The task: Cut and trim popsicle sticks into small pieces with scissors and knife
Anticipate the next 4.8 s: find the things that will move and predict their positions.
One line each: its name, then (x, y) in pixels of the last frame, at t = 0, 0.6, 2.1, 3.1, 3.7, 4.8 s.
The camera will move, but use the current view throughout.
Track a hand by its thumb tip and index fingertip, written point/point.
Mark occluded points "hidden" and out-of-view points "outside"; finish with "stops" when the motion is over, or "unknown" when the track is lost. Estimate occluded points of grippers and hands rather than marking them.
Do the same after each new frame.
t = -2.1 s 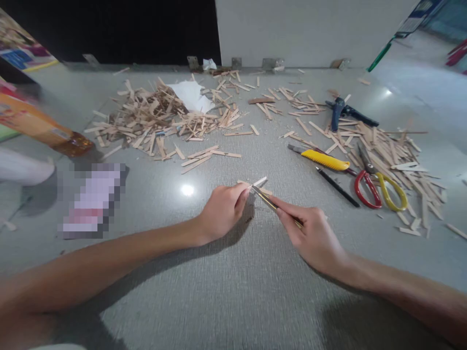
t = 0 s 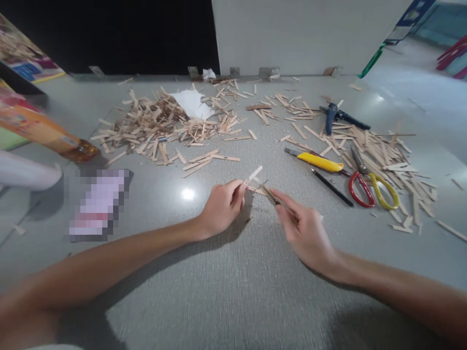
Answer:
slim gold craft knife: (276, 200) (281, 195) (271, 203) (267, 202) (267, 209) (270, 204)
wooden popsicle stick: (252, 177) (249, 172) (259, 189) (258, 188) (257, 189) (258, 182)
left hand: (246, 185)/(247, 197) (246, 183)/(248, 191) (252, 191)/(250, 203) (250, 192)/(244, 208) (252, 191)/(244, 207) (252, 191)/(254, 200)
right hand: (277, 206)/(265, 193) (284, 204)/(278, 196) (277, 209)/(264, 195) (274, 215)/(261, 195) (266, 208)/(250, 198) (269, 208)/(258, 193)

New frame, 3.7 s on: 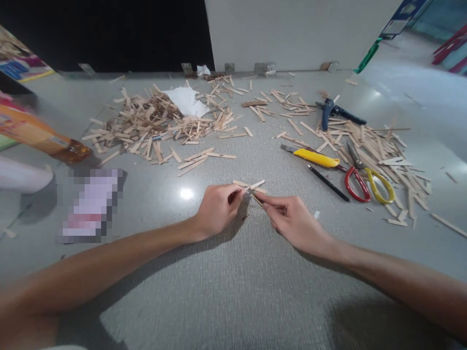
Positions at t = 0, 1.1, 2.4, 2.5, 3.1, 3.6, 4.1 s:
slim gold craft knife: (264, 206) (267, 202) (267, 202) (267, 202) (265, 206) (268, 206) (277, 200)
wooden popsicle stick: (253, 187) (254, 180) (255, 185) (254, 185) (255, 185) (256, 185) (244, 165)
left hand: (248, 188)/(240, 205) (249, 189)/(250, 197) (248, 189)/(242, 206) (248, 190)/(244, 206) (249, 189)/(245, 203) (248, 189)/(247, 200) (243, 176)/(245, 179)
right hand: (262, 206)/(246, 195) (265, 205)/(255, 191) (267, 204)/(253, 191) (266, 204)/(253, 192) (262, 205)/(250, 193) (266, 206)/(252, 192) (278, 207)/(265, 189)

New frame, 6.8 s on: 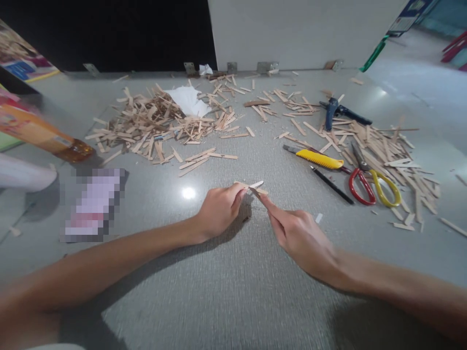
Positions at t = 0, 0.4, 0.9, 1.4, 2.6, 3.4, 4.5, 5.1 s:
slim gold craft knife: (266, 201) (268, 209) (268, 204) (268, 204) (267, 203) (268, 208) (275, 192) (275, 192)
wooden popsicle stick: (252, 187) (253, 187) (253, 183) (253, 186) (253, 179) (251, 178) (255, 171) (263, 177)
scissors with red and yellow handles: (366, 173) (366, 173) (366, 173) (366, 173) (366, 173) (366, 173) (366, 173) (341, 202)
left hand: (243, 188)/(245, 196) (244, 188)/(245, 198) (245, 187)/(245, 197) (243, 185)/(244, 196) (243, 183)/(243, 196) (247, 189)/(243, 207) (246, 181)/(253, 188) (254, 182)/(247, 184)
right hand: (273, 217)/(258, 196) (270, 216)/(254, 200) (268, 209)/(254, 193) (272, 210)/(257, 192) (265, 205)/(250, 191) (266, 213)/(250, 194) (309, 177)/(303, 182) unknown

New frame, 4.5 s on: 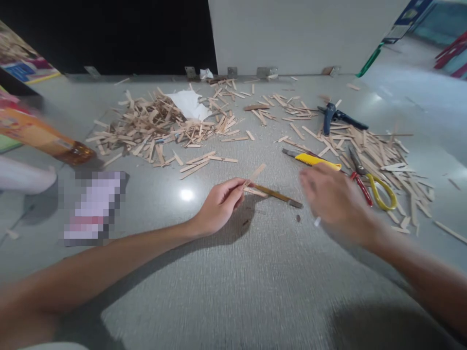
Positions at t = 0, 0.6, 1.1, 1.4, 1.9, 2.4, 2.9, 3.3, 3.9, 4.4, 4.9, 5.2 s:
wooden popsicle stick: (255, 175) (263, 182) (245, 195) (246, 205) (250, 214) (251, 210) (250, 212) (251, 211) (246, 210) (252, 211) stops
scissors with red and yellow handles: (364, 177) (341, 206) (307, 250) (303, 266) (300, 269) (299, 266) (298, 266) stops
left hand: (247, 185)/(253, 192) (254, 187)/(248, 189) (246, 164)/(236, 180) (250, 177)/(243, 191) (254, 185)/(246, 198) (250, 190)/(259, 196) (252, 194)/(266, 195) (253, 191)/(266, 189) (253, 194)/(269, 195) (251, 191)/(259, 189) stops

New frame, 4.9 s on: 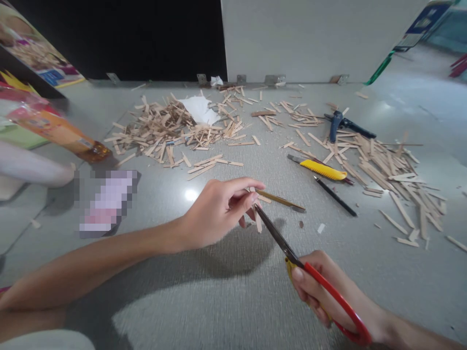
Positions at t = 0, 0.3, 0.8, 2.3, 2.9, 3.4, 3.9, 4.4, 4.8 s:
scissors with red and yellow handles: (299, 266) (299, 266) (305, 270) (302, 265) (302, 266) (303, 268) (305, 270) (307, 272) (309, 267)
left hand: (257, 194)/(265, 193) (256, 196)/(267, 194) (258, 202)/(272, 204) (263, 193)/(267, 184) (261, 195)/(267, 183) (264, 199)/(267, 188) (264, 202)/(270, 189) (256, 203)/(277, 196) (258, 201)/(278, 195)
right hand: (288, 263)/(302, 296) (280, 269)/(307, 300) (298, 264)/(319, 309) (297, 268)/(303, 296) (295, 272)/(313, 295) (289, 270)/(316, 295) (279, 276)/(321, 295) (293, 269)/(317, 314) (300, 266)/(325, 315)

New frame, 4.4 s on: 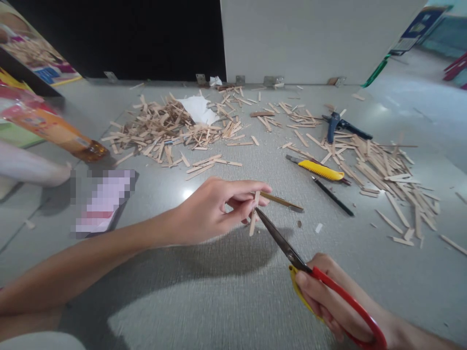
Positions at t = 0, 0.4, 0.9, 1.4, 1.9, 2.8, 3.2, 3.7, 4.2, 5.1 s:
wooden popsicle stick: (255, 214) (250, 209) (253, 211) (256, 209) (259, 213) (260, 215) (251, 219) (247, 208) (246, 193) (253, 192)
scissors with red and yellow handles: (305, 271) (306, 266) (306, 254) (304, 261) (304, 263) (301, 264) (302, 264) (304, 258) (303, 258) (357, 189)
left hand: (254, 202)/(275, 196) (256, 201)/(276, 195) (256, 195)/(263, 196) (258, 205)/(270, 195) (256, 209)/(274, 199) (262, 212)/(273, 198) (255, 210)/(273, 205) (249, 207)/(271, 205) (248, 190)/(264, 195) (259, 201)/(259, 195)
right hand: (291, 268)/(315, 313) (298, 265)/(322, 314) (292, 244)/(311, 287) (301, 269)/(307, 288) (301, 271)/(304, 287) (285, 261)/(311, 294) (283, 262)/(308, 298) (282, 257)/(314, 296) (290, 253)/(308, 286) (347, 191)/(366, 198)

